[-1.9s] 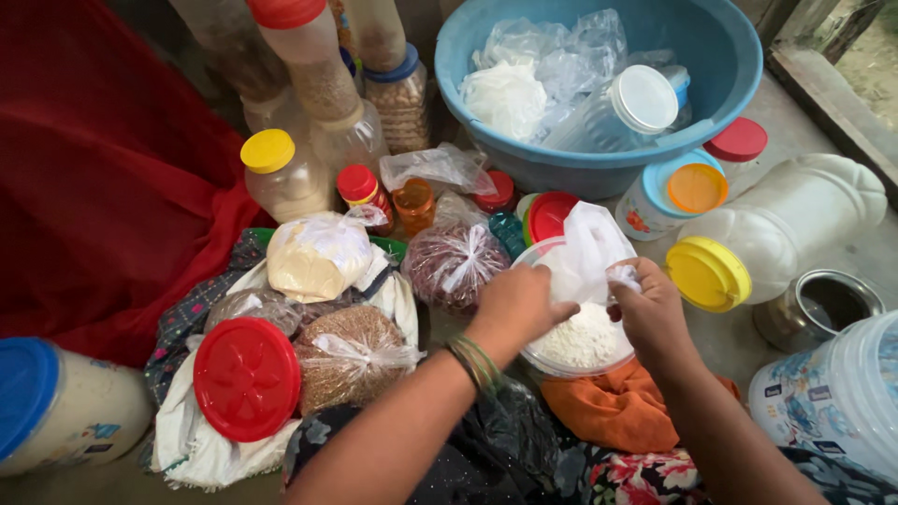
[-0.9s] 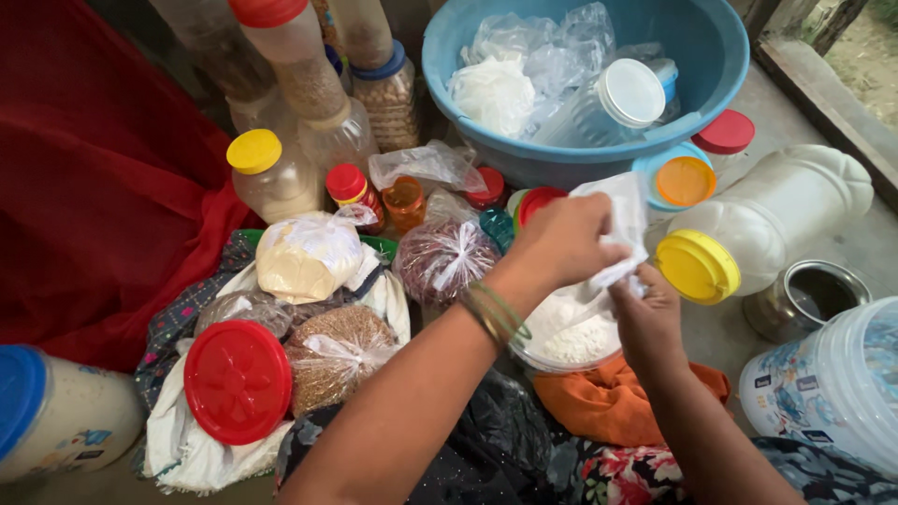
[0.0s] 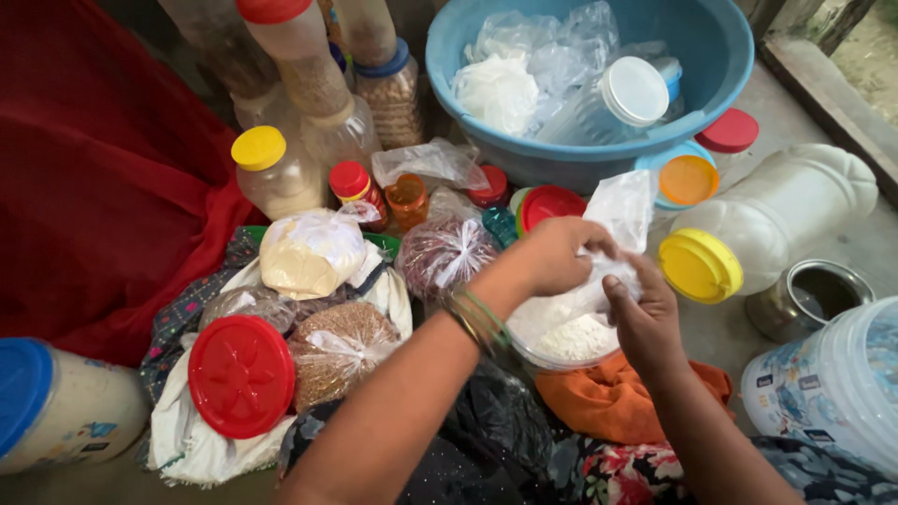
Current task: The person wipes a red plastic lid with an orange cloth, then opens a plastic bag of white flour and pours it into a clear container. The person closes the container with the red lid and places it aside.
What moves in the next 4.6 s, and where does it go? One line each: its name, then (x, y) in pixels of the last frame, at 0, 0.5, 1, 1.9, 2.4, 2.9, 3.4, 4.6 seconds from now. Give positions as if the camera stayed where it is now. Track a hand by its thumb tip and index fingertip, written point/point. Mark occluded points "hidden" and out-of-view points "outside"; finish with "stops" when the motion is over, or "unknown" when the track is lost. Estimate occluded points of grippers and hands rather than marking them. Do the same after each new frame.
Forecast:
white plastic flour bag: (606, 245) (607, 243) (597, 249) (626, 232) (632, 232) (631, 218) (637, 218) (653, 217)
left hand: (580, 254)/(602, 234) (581, 275)/(575, 233) (577, 215)/(571, 217) (572, 255)/(569, 244) (555, 284)/(557, 283) (591, 280)/(599, 278) (536, 283)/(538, 291) (534, 273)/(542, 270)
right hand: (608, 282)/(616, 254) (619, 275)/(612, 269) (599, 285)/(626, 242) (636, 265)/(626, 257) (649, 265)/(642, 251) (588, 291)/(604, 265) (621, 279)/(625, 266) (639, 277)/(642, 264)

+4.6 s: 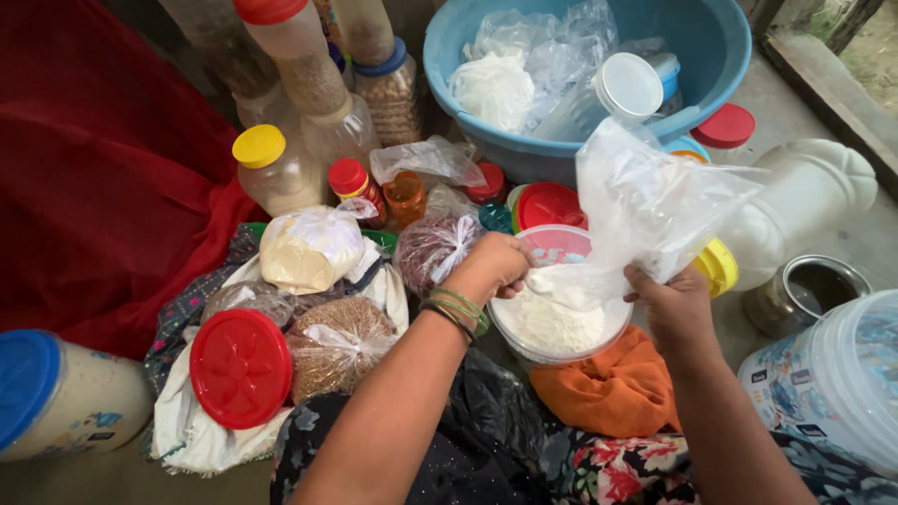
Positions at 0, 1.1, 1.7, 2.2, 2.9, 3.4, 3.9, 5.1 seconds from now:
white plastic flour bag: (645, 210) (647, 211) (649, 226) (668, 212) (652, 196) (614, 202) (556, 196) (561, 211)
left hand: (529, 268)/(536, 266) (520, 278)/(518, 272) (528, 286)/(538, 283) (528, 294)/(538, 281) (530, 298)/(530, 295) (597, 248)/(585, 217) (509, 178)/(529, 178) (515, 166)/(520, 159)
right hand: (631, 271)/(635, 258) (631, 271)/(637, 259) (628, 270)/(631, 263) (645, 259)/(649, 252) (653, 258)/(661, 246) (605, 286)/(607, 263) (609, 294)/(597, 279) (606, 295)/(604, 269)

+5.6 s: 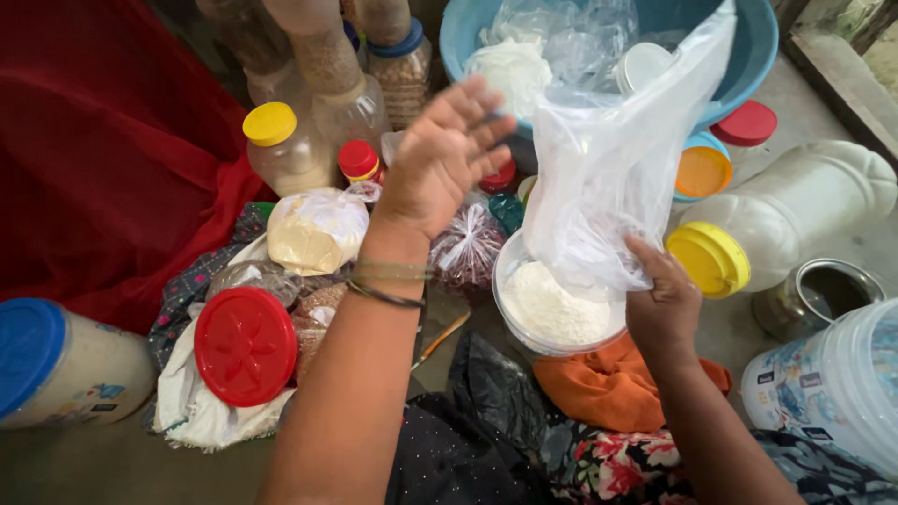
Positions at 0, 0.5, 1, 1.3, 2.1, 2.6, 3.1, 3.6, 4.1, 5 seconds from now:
white plastic flour bag: (606, 175) (578, 195) (578, 198) (570, 224) (601, 220) (590, 240) (623, 232) (589, 183) (564, 69) (564, 69)
left hand: (460, 134)/(485, 76) (512, 143)/(524, 131) (523, 130)/(536, 145) (550, 190)/(537, 172) (587, 202)/(599, 180) (586, 233)/(589, 203) (576, 234)/(581, 208) (558, 239)/(550, 214) (397, 237)/(385, 232) (257, 321)/(258, 283)
right hand: (638, 276)/(632, 241) (628, 289)/(619, 252) (620, 275)/(626, 257) (632, 284)/(630, 265) (602, 260)/(637, 222) (571, 245)/(574, 213) (601, 239)/(609, 201) (583, 204)/(582, 159) (502, 146)/(513, 146) (372, 377)/(369, 354)

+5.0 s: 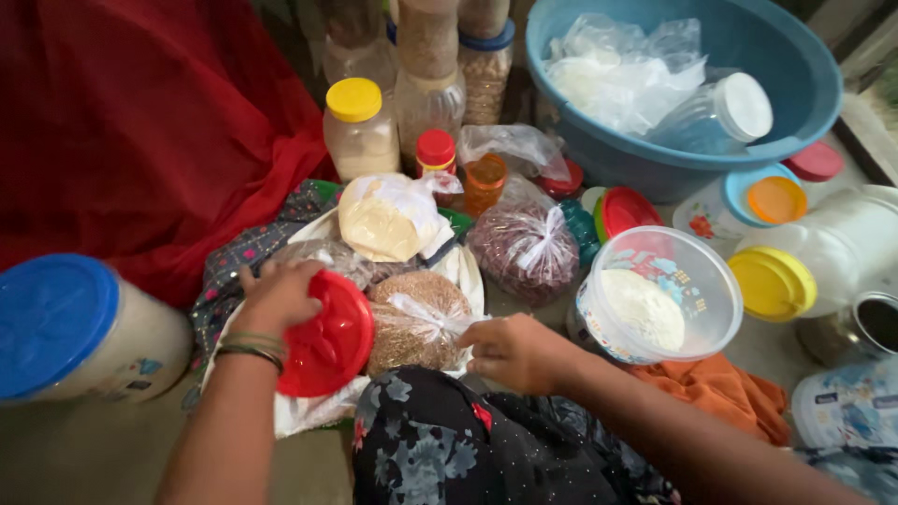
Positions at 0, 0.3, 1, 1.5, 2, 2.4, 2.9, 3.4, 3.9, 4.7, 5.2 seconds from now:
clear container with flour: (655, 300) (655, 300) (655, 300) (655, 300) (655, 300) (655, 300) (655, 300) (655, 300) (653, 337) (617, 276) (65, 283)
red flower-embossed lid: (317, 337) (423, 258) (666, 292) (660, 286) (657, 293) (655, 292) (660, 291) (660, 288) (658, 290) (622, 203) outside
left hand: (318, 302)/(319, 263) (376, 230)/(377, 201) (612, 253)/(607, 243) (607, 253)/(602, 243) (650, 233)/(637, 231) (650, 232)/(637, 226) (610, 232)/(595, 231) (598, 266)/(576, 288) (609, 292)/(585, 320) (552, 229)/(538, 257) outside
right hand: (474, 366)/(463, 343) (515, 319)/(509, 276) (733, 282)/(729, 264) (716, 274)/(721, 261) (676, 238)/(675, 237) (673, 240)/(674, 242) (737, 255)/(734, 267) (719, 310)/(707, 337) (675, 340)/(666, 361) (700, 209)/(702, 231) (161, 149)/(165, 153)

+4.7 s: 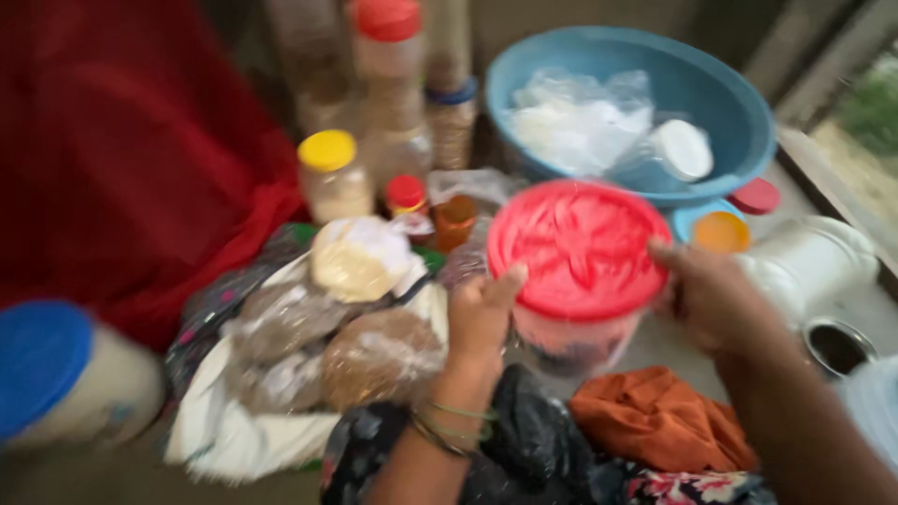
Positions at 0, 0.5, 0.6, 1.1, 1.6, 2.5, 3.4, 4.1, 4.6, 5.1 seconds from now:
clear container with flour: (575, 320) (53, 358) outside outside outside hidden hidden hidden hidden hidden
red flower-embossed lid: (578, 248) outside outside outside outside hidden hidden hidden hidden hidden
stack of clear floral containers: (873, 414) hidden hidden hidden hidden (831, 382) (754, 429) (735, 430) (735, 423) (749, 420)
empty clear floral container: hidden hidden hidden hidden hidden (893, 376) (884, 487) outside outside outside
left hand: (517, 275)/(506, 302) outside outside outside (144, 335)/(152, 341) (759, 408)/(748, 377) (876, 384)/(825, 375) (882, 437)/(879, 417) (889, 459)/(885, 428) (884, 433)/(877, 402)
right hand: (655, 249)/(659, 269) (146, 227)/(150, 229) (34, 270)/(35, 264) (42, 381)/(45, 344) (550, 390)/(564, 354) (808, 379)/(814, 396) (887, 407)/(896, 380) outside/(878, 429) outside/(893, 460) outside

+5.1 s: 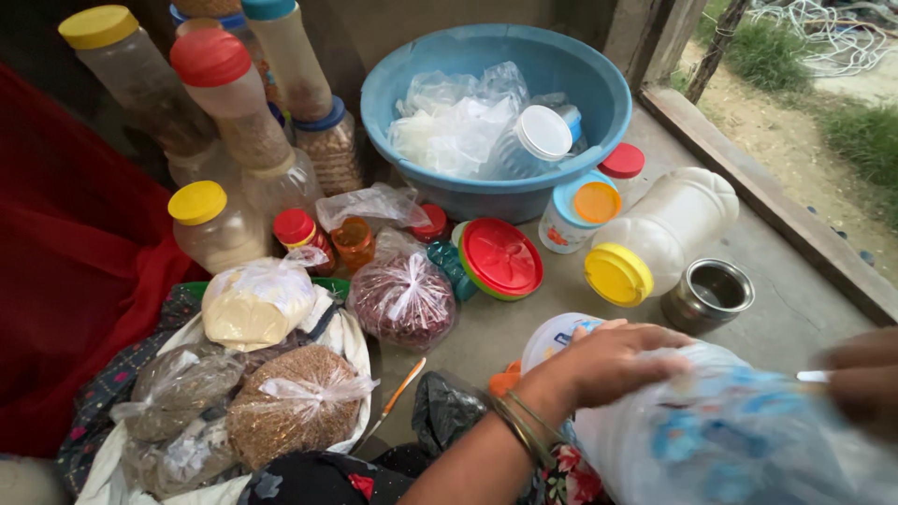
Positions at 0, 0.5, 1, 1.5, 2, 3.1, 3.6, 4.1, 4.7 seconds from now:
stack of clear floral containers: (596, 386) (757, 322) (851, 397) (779, 385) stops
empty clear floral container: (751, 428) outside outside (689, 286) (487, 375) (472, 451) (458, 462) (454, 453) (445, 444)
orange cloth: (507, 379) (507, 379) (507, 379) (507, 379) (624, 401) (553, 428) (573, 443) (563, 427) (542, 427)
left hand: (688, 375)/(692, 345) (691, 265)/(687, 241) (769, 355)/(754, 329) (629, 381)/(591, 276) (499, 347)/(453, 341) (495, 417)/(449, 407) (486, 414)/(440, 403) (487, 410)/(447, 397) (472, 405)/(427, 395)
right hand: (765, 405)/(764, 391) (687, 415)/(695, 414) (758, 409)/(761, 414) (761, 247)/(756, 257) (589, 389)/(586, 388) (514, 331)/(508, 329) (505, 338)/(497, 327) (520, 372)/(494, 360) (514, 353)/(501, 360)

